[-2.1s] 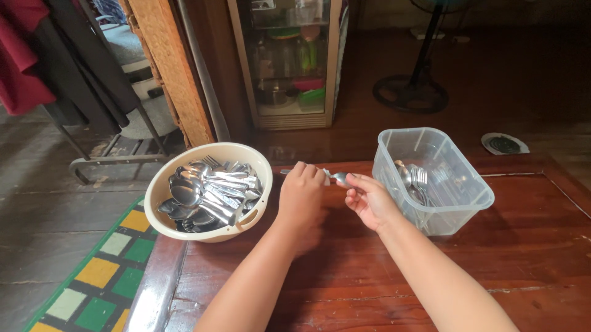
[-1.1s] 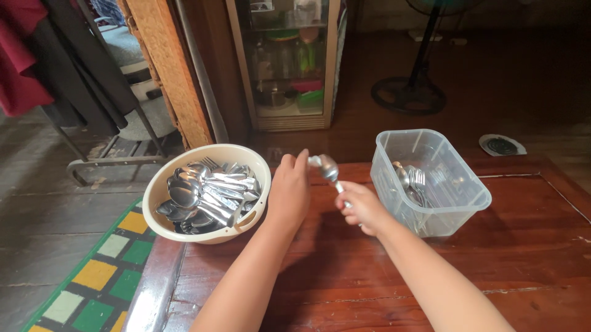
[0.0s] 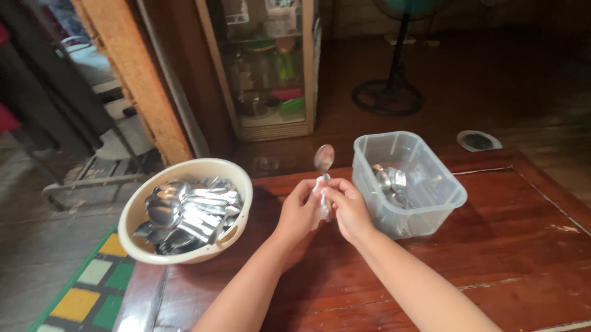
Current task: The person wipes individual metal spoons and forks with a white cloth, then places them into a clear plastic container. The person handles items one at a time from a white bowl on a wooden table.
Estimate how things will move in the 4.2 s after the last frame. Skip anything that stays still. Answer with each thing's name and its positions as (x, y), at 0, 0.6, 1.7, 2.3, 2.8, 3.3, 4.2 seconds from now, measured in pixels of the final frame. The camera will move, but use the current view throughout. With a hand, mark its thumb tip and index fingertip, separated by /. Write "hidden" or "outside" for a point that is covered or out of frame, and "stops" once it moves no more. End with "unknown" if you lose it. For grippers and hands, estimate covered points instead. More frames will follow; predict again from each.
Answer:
white cloth: (319, 201) (346, 179) (173, 197) (166, 215) (164, 214) (209, 166) (301, 181)
metal spoon: (325, 177) (396, 155) hidden hidden hidden hidden hidden
metal spoon: hidden hidden hidden hidden (198, 191) (296, 187) (316, 198)
left hand: (323, 193)/(327, 185) (345, 177)/(349, 168) (169, 207)/(174, 193) (158, 208)/(160, 199) (154, 203)/(157, 196) (205, 183)/(200, 167) (309, 195)/(309, 193)
right hand: (323, 190)/(322, 183) (394, 163)/(400, 151) (294, 173)/(287, 168) (203, 205)/(202, 199) (208, 194)/(206, 186) (296, 193)/(288, 190) (322, 206)/(315, 201)

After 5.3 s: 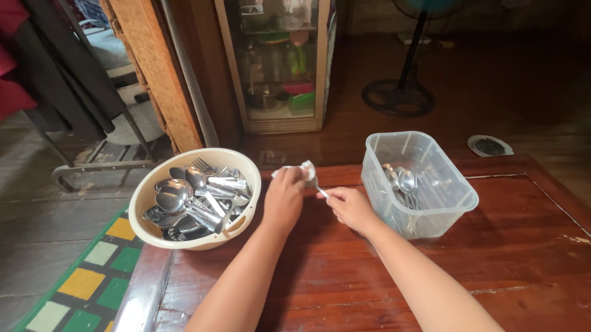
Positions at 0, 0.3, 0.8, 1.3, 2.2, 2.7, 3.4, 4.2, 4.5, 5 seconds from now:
white cloth: (303, 172) (299, 157) (300, 172) (297, 168) (290, 167) (296, 170) (321, 168) (291, 156) (300, 162) (280, 162)
metal spoon: (321, 191) (330, 180) (324, 191) (321, 191) (323, 192) (323, 188) (312, 179) (309, 173) (310, 176) (314, 179)
left hand: (308, 186)/(305, 180) (292, 174)/(298, 159) (312, 194)/(317, 176) (313, 185)/(316, 169) (307, 197)/(308, 171) (294, 185)/(291, 159) (311, 184)/(323, 170) (293, 188)/(297, 158) (295, 191)/(307, 167) (287, 185)/(288, 160)
right hand: (329, 201)/(321, 194) (337, 191)/(333, 188) (325, 197)/(324, 191) (324, 198)/(323, 191) (328, 190)/(325, 194) (329, 189)/(321, 194) (331, 184)/(322, 180) (334, 188)/(329, 185) (334, 191)/(329, 191) (337, 189)/(337, 194)

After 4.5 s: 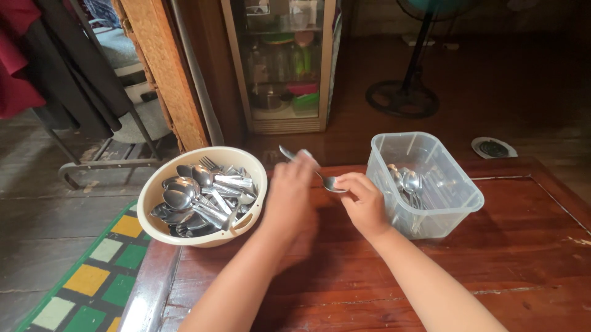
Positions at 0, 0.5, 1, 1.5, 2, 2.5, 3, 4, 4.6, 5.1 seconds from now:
white cloth: (307, 159) (287, 158) (295, 159) (304, 162) (315, 164) (326, 167) (315, 183) (335, 187) (384, 169) (354, 188)
metal spoon: (316, 172) (320, 176) (320, 177) (326, 177) (330, 180) (332, 183) (325, 182) (341, 166) (419, 180) (408, 185)
left hand: (301, 187)/(313, 164) (293, 181)/(294, 156) (291, 178)/(294, 155) (297, 187)/(296, 186) (347, 214)/(348, 215) (314, 196)/(322, 174) (306, 177)/(302, 158) (332, 179)/(334, 165) (384, 161)/(382, 146) (355, 183)/(355, 162)
right hand: (339, 188)/(334, 188) (343, 186)/(342, 191) (343, 186)/(344, 191) (339, 179)/(340, 170) (338, 186)/(329, 180) (340, 191)/(333, 186) (335, 192)/(330, 185) (349, 176)/(346, 174) (416, 187)/(421, 181) (406, 209)/(412, 207)

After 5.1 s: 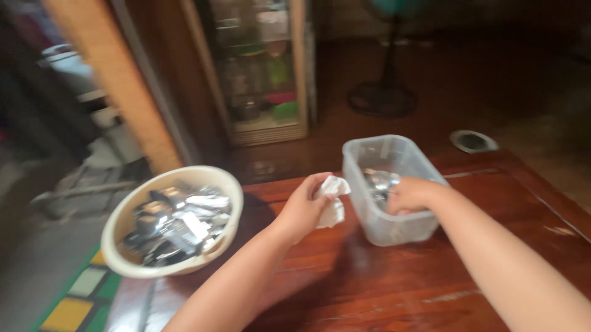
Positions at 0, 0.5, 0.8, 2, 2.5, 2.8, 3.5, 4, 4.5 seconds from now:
white cloth: (332, 200) (159, 216) (183, 207) (288, 169) (299, 188) (303, 192) (275, 190) (267, 181) (257, 161)
metal spoon: hidden hidden (175, 214) (302, 200) (304, 200) (307, 203) (299, 207) (299, 203) (296, 188)
left hand: (333, 195)/(331, 173) (152, 227)/(157, 216) (150, 230)/(152, 230) (285, 196)/(289, 177) (290, 210)/(299, 189) (288, 208)/(296, 192) (282, 206)/(283, 186) (277, 200)/(280, 180) (256, 185)/(257, 162)
right hand: (388, 215)/(394, 212) (250, 206)/(244, 200) (183, 229)/(182, 226) (307, 210)/(299, 205) (311, 210)/(305, 203) (314, 212)/(305, 203) (310, 213)/(300, 206) (312, 212)/(302, 204) (309, 204)/(310, 201)

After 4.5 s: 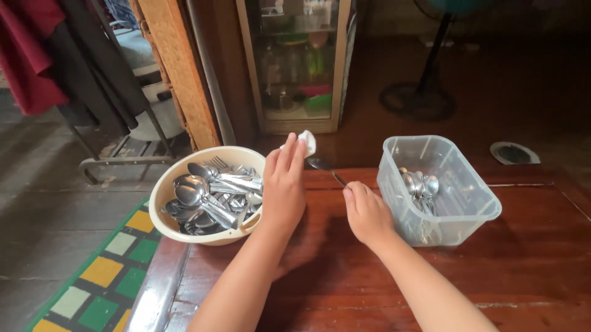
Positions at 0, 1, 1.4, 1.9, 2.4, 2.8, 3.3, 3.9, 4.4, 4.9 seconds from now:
white cloth: (305, 144) (311, 164) (332, 179) (337, 175) (340, 177) (336, 177) (331, 178) (309, 159) (302, 164) (333, 227)
metal spoon: (335, 176) (340, 185) (333, 175) (317, 172) (318, 170) (322, 172) (337, 180) (327, 177) (328, 181) (352, 165)
left hand: (301, 167)/(305, 145) (326, 186)/(332, 166) (333, 175)/(328, 169) (328, 182)/(335, 171) (334, 194)/(340, 175) (297, 171)/(297, 161) (325, 188)/(328, 174) (310, 167)/(318, 158) (294, 177)/(300, 158) (345, 199)/(339, 206)
right hand: (347, 193)/(347, 191) (347, 193)/(348, 193) (343, 194)/(337, 192) (355, 184)/(347, 174) (351, 191)/(348, 178) (351, 189)/(353, 178) (364, 188)/(367, 201) (349, 184)/(357, 188) (351, 184)/(357, 187) (344, 182)/(345, 171)

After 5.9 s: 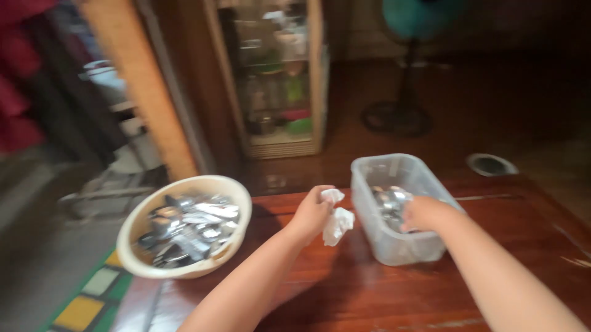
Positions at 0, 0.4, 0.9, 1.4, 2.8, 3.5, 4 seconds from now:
white cloth: (336, 218) (170, 198) (170, 235) (165, 233) (306, 210) (290, 187) (294, 191)
metal spoon: hidden hidden (177, 214) (185, 198) (308, 219) (317, 209) (313, 213)
left hand: (330, 203)/(334, 188) (167, 201)/(173, 196) (165, 229)/(160, 224) (155, 224)/(158, 218) (304, 223)/(298, 207) (282, 200)/(285, 184) (294, 218)/(295, 199)
right hand: (404, 230)/(405, 221) (317, 183)/(314, 176) (198, 218)/(197, 211) (216, 197)/(215, 195) (314, 228)/(306, 219) (327, 218)/(318, 218) (319, 220)/(317, 215)

